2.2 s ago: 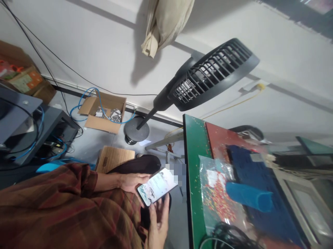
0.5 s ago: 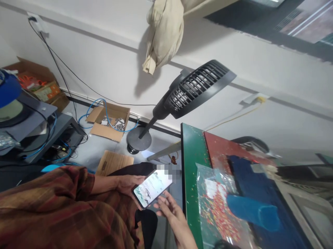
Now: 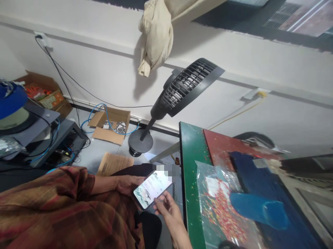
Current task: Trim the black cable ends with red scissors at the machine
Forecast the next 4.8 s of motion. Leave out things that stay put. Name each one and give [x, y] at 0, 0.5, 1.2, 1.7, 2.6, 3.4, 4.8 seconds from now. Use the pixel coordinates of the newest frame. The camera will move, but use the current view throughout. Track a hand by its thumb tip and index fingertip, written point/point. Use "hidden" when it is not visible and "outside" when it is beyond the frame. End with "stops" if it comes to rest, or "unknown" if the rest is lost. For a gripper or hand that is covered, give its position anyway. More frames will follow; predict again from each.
black smartphone: [153, 188] [153, 192] [154, 193] stops
left hand: [144, 183]/[155, 184] [144, 187]/[154, 189] stops
right hand: [155, 197]/[157, 192] [153, 196]/[155, 195] [152, 197]/[155, 194] [152, 197]/[155, 195] [152, 198]/[156, 194] [153, 198]/[155, 195] [163, 191]/[157, 201]

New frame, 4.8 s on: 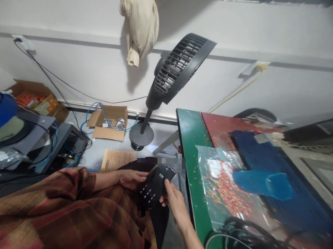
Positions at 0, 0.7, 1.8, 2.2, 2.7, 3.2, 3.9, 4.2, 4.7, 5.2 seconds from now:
left hand: [145, 181]/[155, 178] [146, 181]/[156, 178] [146, 181]/[155, 177] [145, 182]/[155, 178] [144, 184]/[155, 179] [145, 189]/[156, 184] [146, 184]/[156, 180] stops

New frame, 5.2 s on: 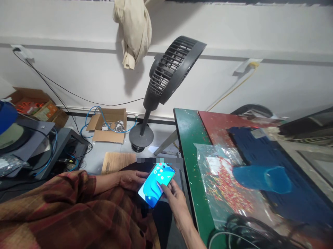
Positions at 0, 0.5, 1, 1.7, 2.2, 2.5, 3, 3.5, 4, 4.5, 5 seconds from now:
right hand: [161, 182]/[162, 176] [154, 192]/[162, 175] [153, 189]/[161, 178] [152, 196]/[163, 175] [148, 194]/[164, 174] [150, 195]/[160, 175] [156, 189]/[159, 177] [159, 182]/[158, 181] [159, 183]/[158, 181] [152, 190]/[159, 186] [154, 186]/[158, 185]

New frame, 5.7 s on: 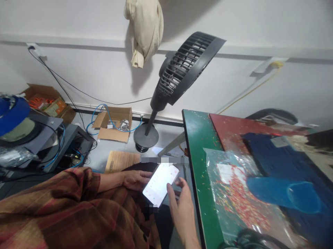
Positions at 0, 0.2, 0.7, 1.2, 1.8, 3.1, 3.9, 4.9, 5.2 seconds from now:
right hand: [170, 184]/[177, 177] [172, 186]/[178, 174] [170, 186]/[175, 172] [170, 188]/[171, 177] [168, 188]/[170, 177] [168, 185]/[164, 179] stops

